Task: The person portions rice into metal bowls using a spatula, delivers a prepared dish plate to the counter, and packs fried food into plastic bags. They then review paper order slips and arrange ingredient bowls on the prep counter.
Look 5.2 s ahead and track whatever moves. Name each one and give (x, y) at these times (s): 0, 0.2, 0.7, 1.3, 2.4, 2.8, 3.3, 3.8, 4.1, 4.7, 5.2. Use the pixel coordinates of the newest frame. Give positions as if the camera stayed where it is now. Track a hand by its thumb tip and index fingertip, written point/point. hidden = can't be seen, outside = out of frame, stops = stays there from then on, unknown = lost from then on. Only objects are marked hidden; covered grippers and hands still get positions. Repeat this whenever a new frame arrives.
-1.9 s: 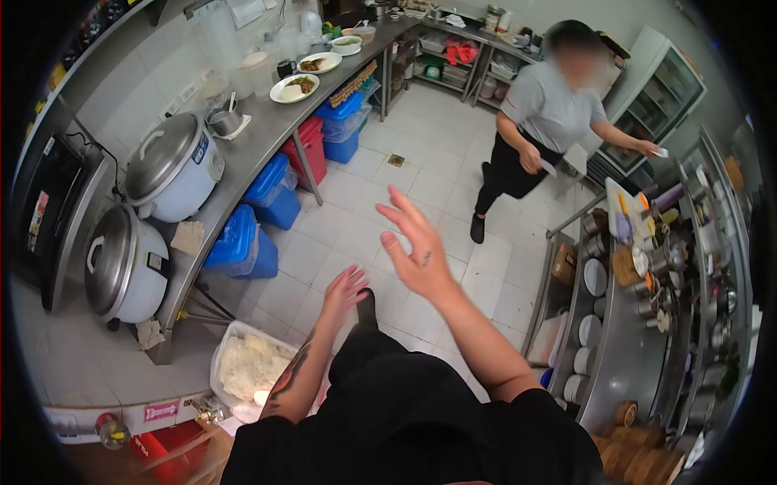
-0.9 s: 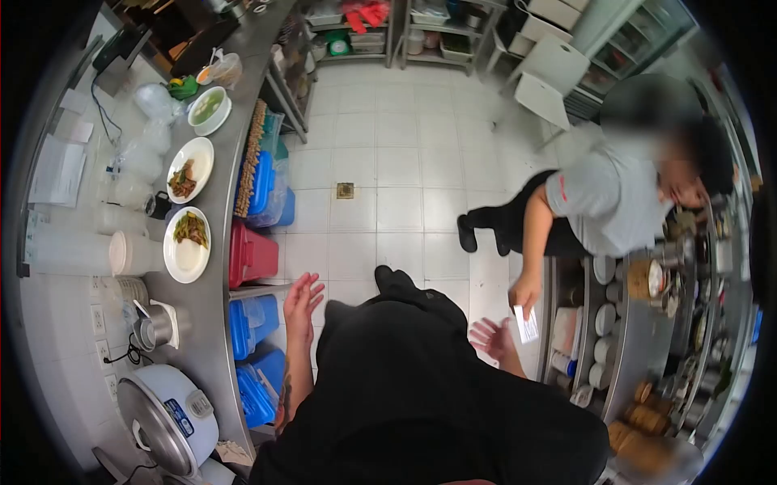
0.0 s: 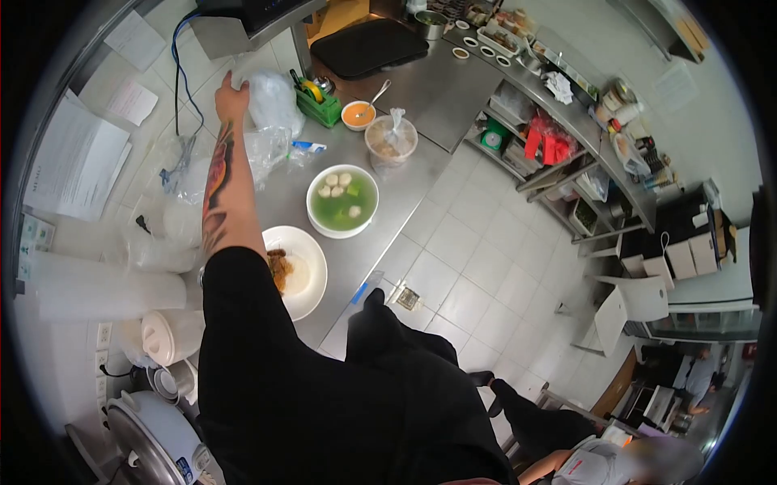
white paper order slip: hidden hidden (571, 291) (450, 368) outside outside outside hidden hidden hidden outside
clear plastic bag: hidden hidden hidden (182, 316) outside outside outside outside outside outside outside
left hand: (242, 80)/(232, 72) (236, 71)/(230, 68) (220, 70)/(222, 72) (193, 406)/(190, 391) outside outside outside outside outside outside outside
right hand: (496, 422)/(492, 426) (496, 408)/(496, 412) (553, 295)/(551, 297) (420, 281)/(414, 275) outside outside outside outside outside outside outside

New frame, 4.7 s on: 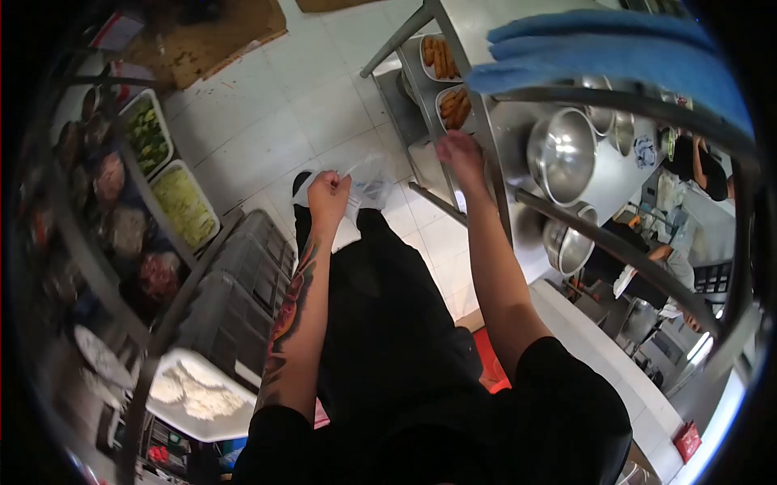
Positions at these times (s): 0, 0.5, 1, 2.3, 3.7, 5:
white paper order slip: hidden (364, 160) (359, 125) (325, 198) (331, 145) (420, 152)
clear plastic bag: (361, 184) (373, 112) (374, 88) (376, 119) (372, 102) (483, 122)
bunch of fried spring rolls: (455, 108) (463, 99) (469, 105) (369, 87) (323, 106) (478, 123)
left hand: (348, 177)/(337, 186) (361, 135)/(350, 143) (361, 102)/(354, 100) (347, 179)/(355, 154) (344, 117)/(341, 101) (434, 131)/(427, 114)
right hand: (442, 136)/(440, 134) (446, 94)/(474, 101) (454, 91)/(465, 95) (376, 81)/(371, 71) (362, 82)/(362, 68) (508, 119)/(503, 115)

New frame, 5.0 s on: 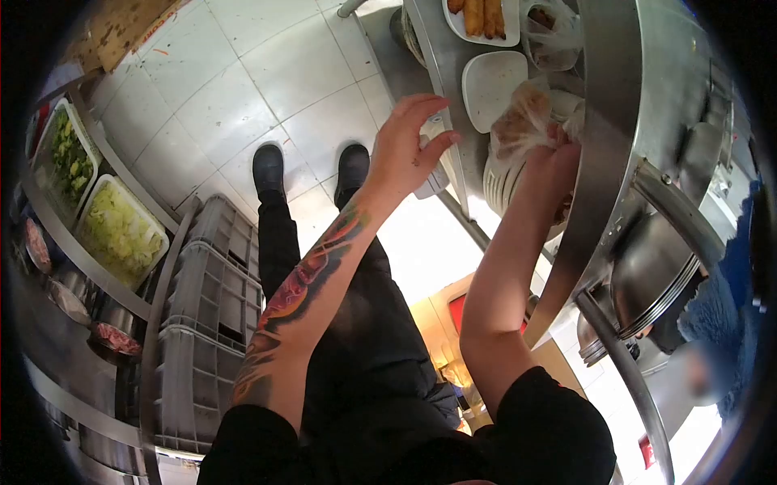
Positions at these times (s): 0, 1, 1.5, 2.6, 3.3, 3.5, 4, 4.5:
white paper order slip: (431, 177) (540, 158) (552, 117) (497, 90) stops
clear plastic bag: (532, 121) (529, 46) (460, 29) (369, 117) (317, 158) (370, 202) (385, 172) (504, 70)
bunch of fried spring rolls: (522, 118) (479, 20) hidden hidden (294, 134) (380, 210) (436, 138) (498, 64)
left hand: (459, 137)/(448, 103) (527, 84)/(497, 43) (509, 50)/(519, 68) (316, 144)/(315, 129) (294, 173)/(296, 172) (359, 184)/(359, 177) (377, 179)/(385, 165) (468, 125)/(489, 109)
right hand: (574, 131)/(564, 118) (537, 154)/(560, 146) (540, 113)/(551, 111) (444, 112)/(456, 81) (353, 169)/(351, 178) (363, 137)/(355, 139) (401, 140)/(401, 152) (502, 92)/(508, 87)

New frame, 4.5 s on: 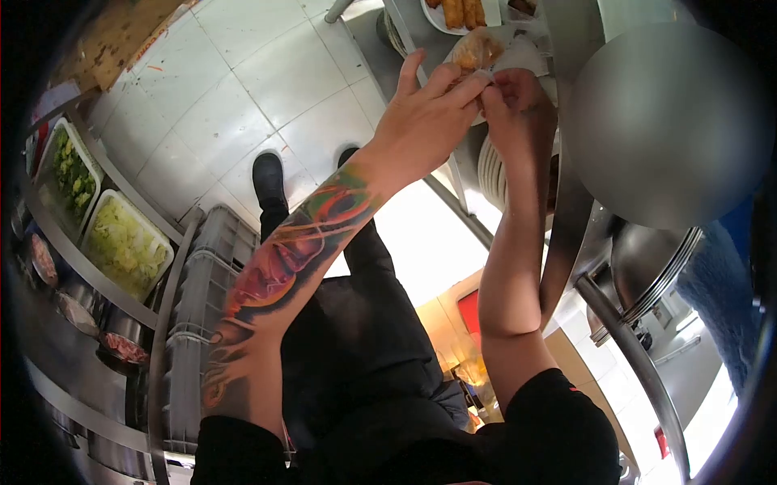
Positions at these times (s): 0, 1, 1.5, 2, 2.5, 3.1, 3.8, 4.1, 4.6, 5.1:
white paper order slip: (482, 81) (482, 81) (477, 89) (473, 97) (475, 99) (461, 100) (494, 393) (536, 408) (626, 370) (674, 327)
clear plastic bag: (483, 58) (537, 84) (537, 83) (508, 82) (497, 70) (494, 73) hidden hidden hidden hidden
bunch of fried spring rolls: (477, 53) (535, 74) (536, 79) (509, 75) (495, 62) (488, 67) hidden hidden hidden hidden
left hand: (453, 116)/(472, 99) (510, 125)/(525, 95) (486, 89)/(492, 76) (458, 81)/(448, 90) (462, 88)/(454, 90) (439, 102)/(441, 87) (486, 405)/(491, 375) (535, 423)/(533, 412) (631, 375)/(638, 376) (675, 339)/(685, 320)
right hand: (483, 80)/(490, 75) (550, 81)/(550, 61) (546, 70)/(545, 60) (516, 88)/(525, 70) (489, 84)/(500, 61) (483, 90)/(505, 70) (511, 408)/(525, 383) (565, 412)/(568, 400) (625, 376)/(611, 374) (680, 331)/(681, 325)

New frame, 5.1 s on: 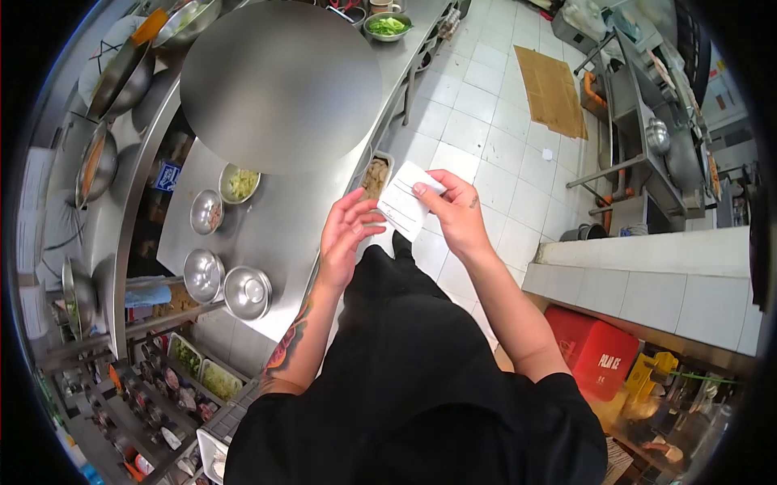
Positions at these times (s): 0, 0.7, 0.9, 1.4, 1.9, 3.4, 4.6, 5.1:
white paper order slip: (408, 199) (223, 189) (86, 355) (84, 356) (71, 362) (45, 254) hidden hidden
overlapping printed order tickets: hidden (28, 216) (28, 216) (27, 223) (42, 145) stops
left hand: (365, 222)/(363, 187) (224, 213)/(216, 199) (98, 363)/(90, 361) (92, 368)/(87, 365) (80, 374)/(75, 371) (54, 316)/(31, 311) (215, 270)/(212, 274) (255, 321)/(250, 317)
right hand: (420, 184)/(415, 178) (302, 168)/(290, 164) (122, 266)/(105, 279) unknown

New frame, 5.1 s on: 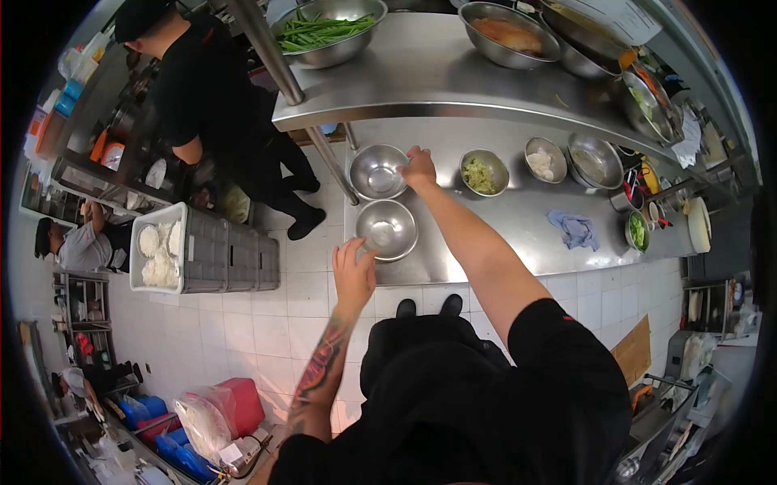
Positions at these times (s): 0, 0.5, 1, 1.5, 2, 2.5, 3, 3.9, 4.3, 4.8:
empty steel mixing bowl: (380, 171) (379, 162) (465, 199) (485, 219) stops
left hand: (375, 260)/(378, 253) (347, 283)/(345, 269) (433, 279)/(440, 272) (504, 227)/(471, 222) (567, 204)/(567, 189) (478, 346)/(472, 341) (438, 419)/(433, 420) (408, 340)/(408, 333) (423, 318)/(423, 297) (428, 318)/(424, 294)
right hand: (406, 160)/(410, 151) (399, 139)/(395, 131) (496, 213)/(499, 208) (577, 345)/(575, 343) (591, 391)/(587, 393) (599, 293)/(601, 299) (538, 236)/(535, 225) (487, 171)/(485, 170) (553, 291)/(551, 292) (573, 250)/(570, 252)

